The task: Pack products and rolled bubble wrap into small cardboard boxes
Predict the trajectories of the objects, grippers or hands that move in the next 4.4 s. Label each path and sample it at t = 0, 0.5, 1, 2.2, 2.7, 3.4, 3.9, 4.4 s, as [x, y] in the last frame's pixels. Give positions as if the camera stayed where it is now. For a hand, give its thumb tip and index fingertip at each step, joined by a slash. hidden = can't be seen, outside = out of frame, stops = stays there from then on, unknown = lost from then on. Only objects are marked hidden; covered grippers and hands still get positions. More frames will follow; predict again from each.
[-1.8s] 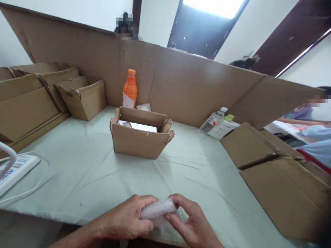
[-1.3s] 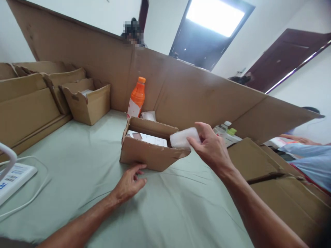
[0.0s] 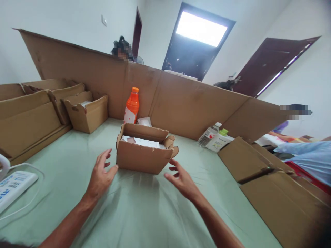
cardboard box with white product carton: [145, 152] [144, 163] [72, 140] [57, 126] stops
left hand: [117, 162]/[112, 149] [121, 207]/[112, 182] [72, 176]/[46, 167] unknown
right hand: [167, 171]/[167, 160] [159, 174]/[161, 168] [95, 142]/[100, 130] [70, 159]/[69, 152] [71, 158]/[70, 151] [74, 157]/[73, 152] stops

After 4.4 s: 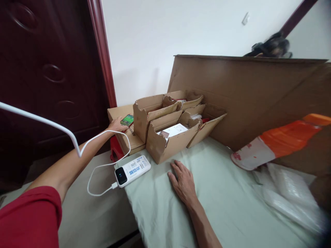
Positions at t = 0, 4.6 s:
left hand: [127, 128]/[123, 118] outside/[221, 236]
right hand: [171, 172]/[170, 164] outside

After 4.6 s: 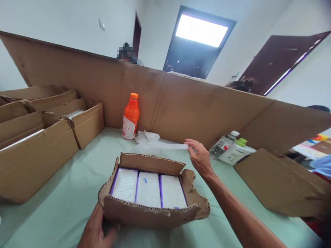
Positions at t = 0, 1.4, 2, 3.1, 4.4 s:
cardboard box with purple-white packs: [151, 194] [160, 176] stops
wide bubble wrap sheet: [163, 146] [197, 190] [220, 240] outside outside
left hand: [115, 215]/[115, 196] [120, 213]/[111, 188] outside outside outside
right hand: [188, 146]/[182, 144] [212, 204]/[211, 199] outside outside outside

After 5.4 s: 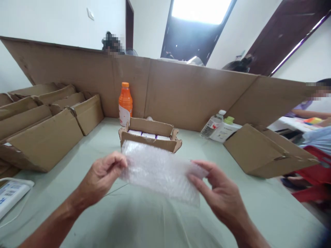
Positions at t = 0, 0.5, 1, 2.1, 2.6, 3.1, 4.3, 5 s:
cardboard box with purple-white packs: [150, 136] [150, 136] [150, 136] [146, 158] [103, 131] [100, 114] [97, 117] [97, 117]
wide bubble wrap sheet: [160, 172] [151, 138] [156, 138] [98, 107] stops
left hand: [124, 164]/[125, 170] [131, 131]/[131, 137] [145, 124]/[135, 131] [121, 181]/[117, 161] [103, 156]/[93, 149] [103, 135]/[98, 130] [131, 168]/[129, 158] [183, 228]/[187, 206]
right hand: [191, 174]/[190, 163] [172, 135]/[169, 137] [164, 129]/[166, 134] [165, 161]/[166, 156] [112, 151]/[114, 135] unknown

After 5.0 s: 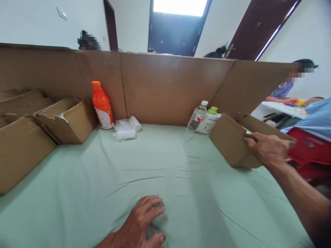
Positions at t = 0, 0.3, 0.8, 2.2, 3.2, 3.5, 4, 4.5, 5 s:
cardboard box with white product carton: [246, 141] [207, 162] [138, 205] [103, 155] [97, 160] [118, 142] stops
narrow bubble wrap strip: hidden hidden hidden [144, 124] [167, 168] [167, 168] [163, 163] [157, 197] [140, 232]
left hand: [161, 237]/[165, 210] [140, 207]/[142, 184] [105, 225]/[104, 186] [83, 168]/[78, 159] [83, 172]/[82, 163] [107, 153]/[104, 144] [96, 191]/[92, 173] [100, 240]/[107, 211] outside/[132, 231]
right hand: [243, 132]/[246, 141] [228, 167]/[221, 166] [197, 207]/[185, 191] [157, 120]/[156, 123] [126, 182]/[131, 162] [140, 158]/[139, 149] [173, 167]/[162, 161] [178, 204]/[175, 205] outside

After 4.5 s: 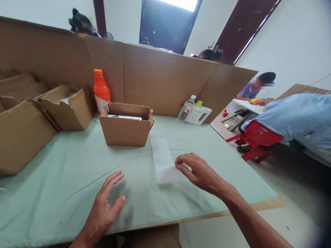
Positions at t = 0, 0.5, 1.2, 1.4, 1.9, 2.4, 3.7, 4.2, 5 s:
narrow bubble wrap strip: [163, 162] [155, 181] [154, 178] [151, 183] [149, 183] [149, 187] [144, 201] [149, 105] [148, 115]
left hand: [123, 193]/[124, 177] [142, 212]/[146, 185] [144, 200]/[144, 177] [140, 203]/[144, 186] [138, 208]/[144, 190] [139, 193]/[136, 178] [133, 208]/[142, 179] [111, 142]/[102, 129] [112, 146]/[107, 134]
right hand: [178, 165]/[175, 167] [163, 199]/[161, 204] [159, 206]/[152, 202] [159, 203]/[154, 197] [156, 204]/[151, 199] [156, 204]/[152, 195] unknown

